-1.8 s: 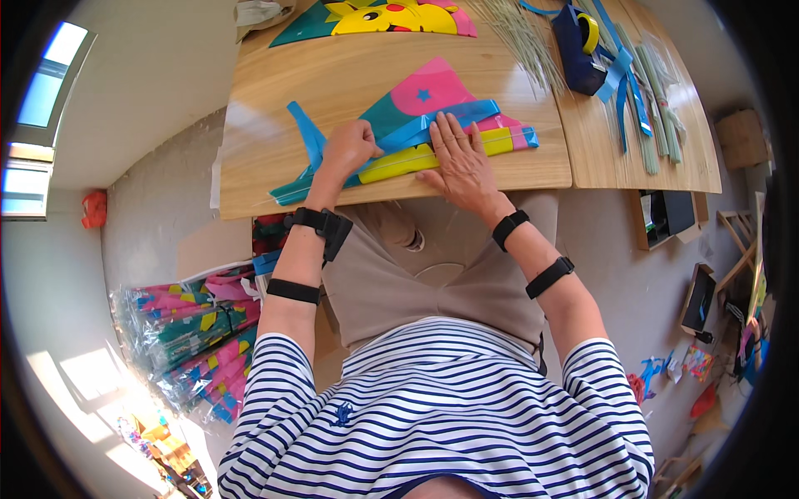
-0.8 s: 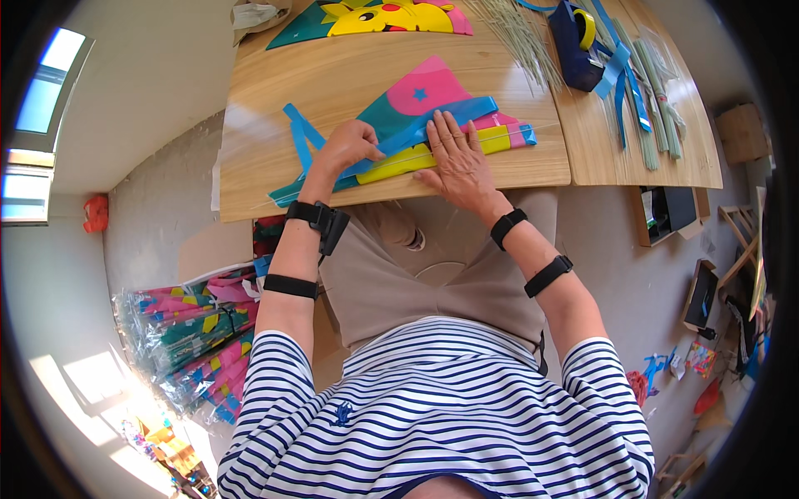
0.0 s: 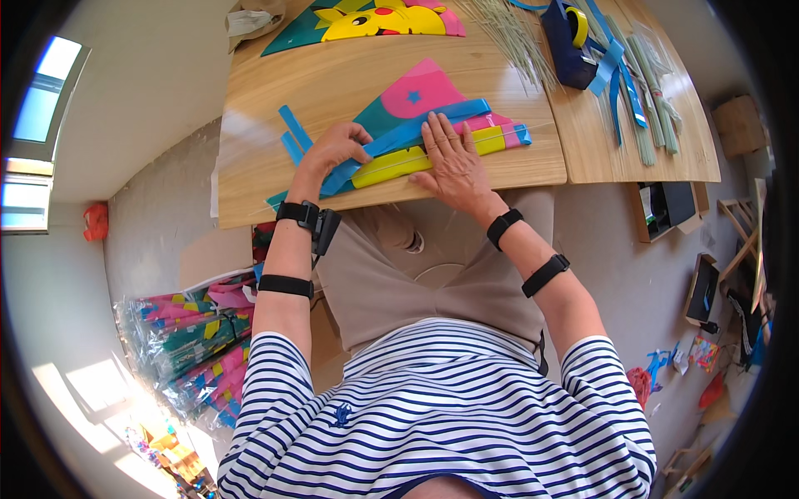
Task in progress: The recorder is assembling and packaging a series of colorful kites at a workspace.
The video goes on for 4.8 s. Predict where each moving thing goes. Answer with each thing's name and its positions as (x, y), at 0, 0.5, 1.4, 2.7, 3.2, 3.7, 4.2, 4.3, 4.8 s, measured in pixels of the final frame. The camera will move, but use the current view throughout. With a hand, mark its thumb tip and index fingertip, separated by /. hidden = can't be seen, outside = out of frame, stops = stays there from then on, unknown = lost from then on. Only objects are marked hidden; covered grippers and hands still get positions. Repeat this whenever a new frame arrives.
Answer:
blue ribbon kite tail: (392, 138) (395, 137) (395, 142) (358, 153) (360, 156) (395, 142) (417, 133) stops
left hand: (370, 161)/(372, 145) (385, 146)/(373, 147) (374, 157)/(367, 149) (256, 188)/(252, 190) (253, 188)/(247, 192) (358, 139)/(352, 142) (398, 131)/(393, 132) (400, 130)/(394, 133) (390, 133)/(398, 133)

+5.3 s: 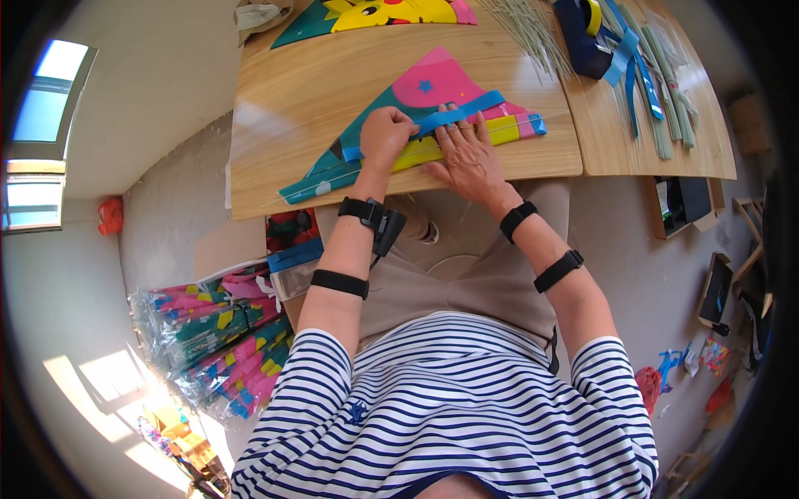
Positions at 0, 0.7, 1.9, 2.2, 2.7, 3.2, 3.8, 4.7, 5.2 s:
blue ribbon kite tail: (429, 122) (435, 121) (418, 129) (415, 131) (412, 132) hidden hidden hidden hidden
left hand: (417, 127)/(410, 127) (424, 128)/(410, 130) (361, 151)/(366, 150) (367, 166)/(366, 157) (370, 169)/(363, 159) (364, 148)/(357, 148) (361, 143)/(353, 138) (408, 169)/(397, 127) (366, 183)/(348, 142)
right hand: (424, 166)/(440, 120) (436, 161)/(459, 110) (438, 165)/(443, 121) (438, 165)/(443, 123) (452, 144)/(444, 124) (443, 117)/(451, 108) (439, 115)/(449, 103) (431, 126)/(429, 93) (423, 154)/(420, 109)

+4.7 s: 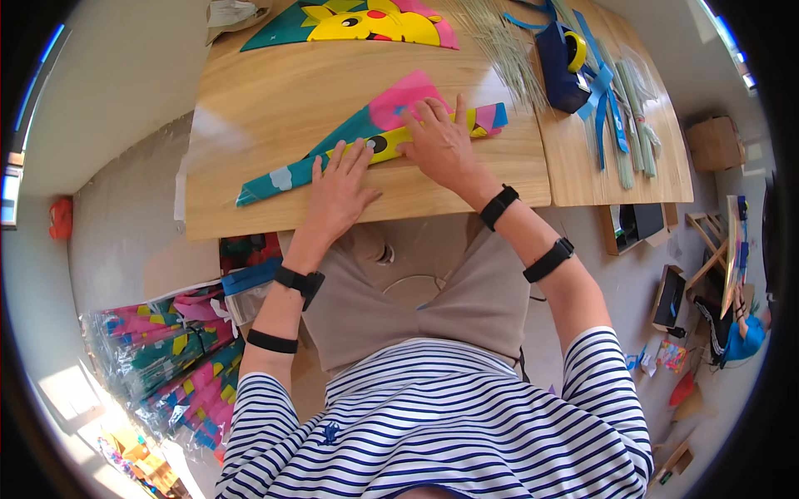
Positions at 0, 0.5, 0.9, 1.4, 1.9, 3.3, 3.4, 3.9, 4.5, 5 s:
teal, pink and yellow kite: (381, 137) (372, 141) (368, 176) (367, 172) (368, 171) (378, 166) (376, 167) (376, 167) (374, 152) (373, 149)
left hand: (376, 194)/(368, 149) (331, 206)/(316, 162) (317, 236)/(299, 195) (306, 213)/(296, 185) (297, 179)/(294, 178) (343, 210)/(345, 183) (344, 209)/(345, 183) (328, 198)/(326, 179) (323, 160)/(316, 158) (352, 172)/(345, 144)
right hand: (403, 151)/(405, 116) (393, 179)/(393, 132) (382, 222)/(384, 170) unknown

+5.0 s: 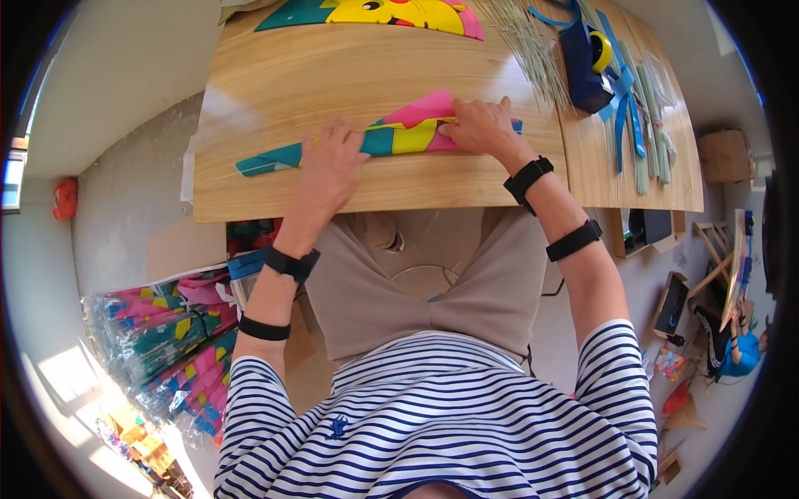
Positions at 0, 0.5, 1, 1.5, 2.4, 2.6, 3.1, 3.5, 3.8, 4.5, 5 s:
teal, pink and yellow kite: (390, 136) (394, 135) (392, 134) (388, 139) (371, 171) (373, 170) (375, 165) (375, 164) (374, 175) (369, 186) (388, 160)
left hand: (368, 159)/(362, 129) (411, 174)/(405, 130) (373, 177)/(372, 133) (305, 189)/(289, 155) (404, 207)/(396, 174) (403, 206)/(398, 173) (406, 205)/(403, 165) (401, 195)/(402, 165) (394, 180)/(400, 174) (353, 187)/(353, 179) (255, 292)/(248, 288)
right hand: (446, 129)/(462, 115) (448, 152)/(460, 110) unknown

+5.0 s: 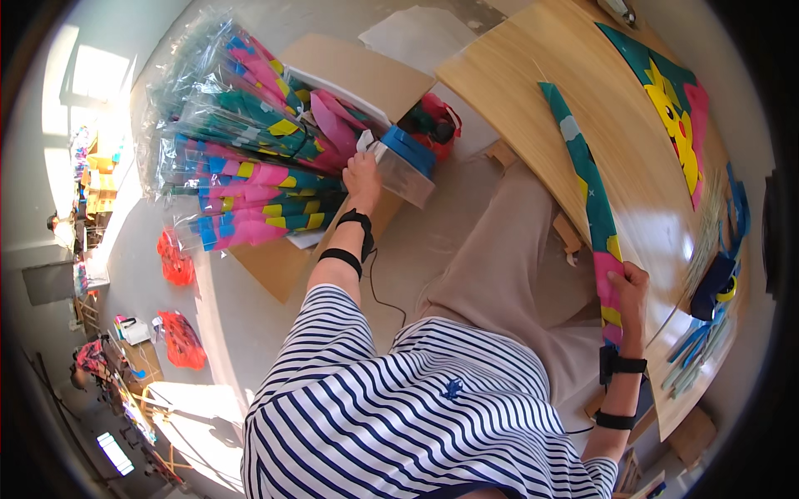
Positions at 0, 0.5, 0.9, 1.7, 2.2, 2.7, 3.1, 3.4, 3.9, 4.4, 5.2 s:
teal, pink and yellow kite: (598, 210) (603, 217) (607, 215) (681, 280) (661, 308) (663, 294) (659, 316) (651, 338) (606, 376) (591, 387) (584, 389)
clear plastic sleeve: (397, 175) (399, 173) (328, 147) outside (616, 143) (618, 136) (607, 143) (614, 155) (610, 166) (628, 180) (631, 182)
left hand: (374, 168)/(373, 159) (366, 159)/(365, 158) (289, 111)/(289, 112) (712, 46)/(707, 40) (605, 172)/(603, 161) (628, 179)/(639, 146) (596, 157)/(606, 138) (618, 193)/(627, 170) (614, 235)/(616, 214) (616, 243)/(626, 229) (632, 269)/(634, 265)
right hand: (611, 275)/(613, 280) (612, 282)/(611, 284) (612, 282)/(611, 282) (656, 330)/(655, 331) (634, 354)/(634, 352) (639, 340)/(639, 341) (632, 362)/(633, 361) (623, 382)/(623, 381) (584, 430)/(583, 433) (568, 443)/(569, 442) (563, 447)/(574, 441)

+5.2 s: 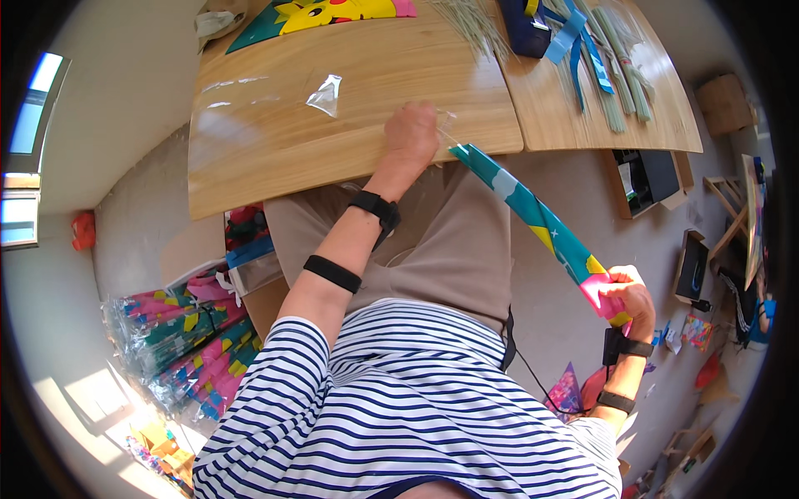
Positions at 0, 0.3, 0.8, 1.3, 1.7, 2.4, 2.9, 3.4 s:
teal, pink and yellow kite: (554, 232) (552, 230) (549, 227) (554, 236) (548, 233) (487, 202) (438, 194) (403, 180)
clear plastic sleeve: (325, 100) (322, 94) (323, 98) (324, 98) (327, 100) (374, 147) (365, 170) (337, 149)
left hand: (426, 124)/(424, 120) (419, 122)/(419, 117) (417, 132)/(412, 123) (416, 130)/(413, 125) (421, 131)/(421, 124) (485, 197)/(491, 187) (366, 185)/(361, 190) (380, 166)/(379, 164)
right hand: (603, 291)/(608, 275) (603, 289)/(608, 272) (603, 286)/(606, 272) (605, 292)/(608, 278) (605, 289)/(608, 277) (545, 243)/(542, 229) (500, 227)/(502, 208) (459, 212)/(461, 187)

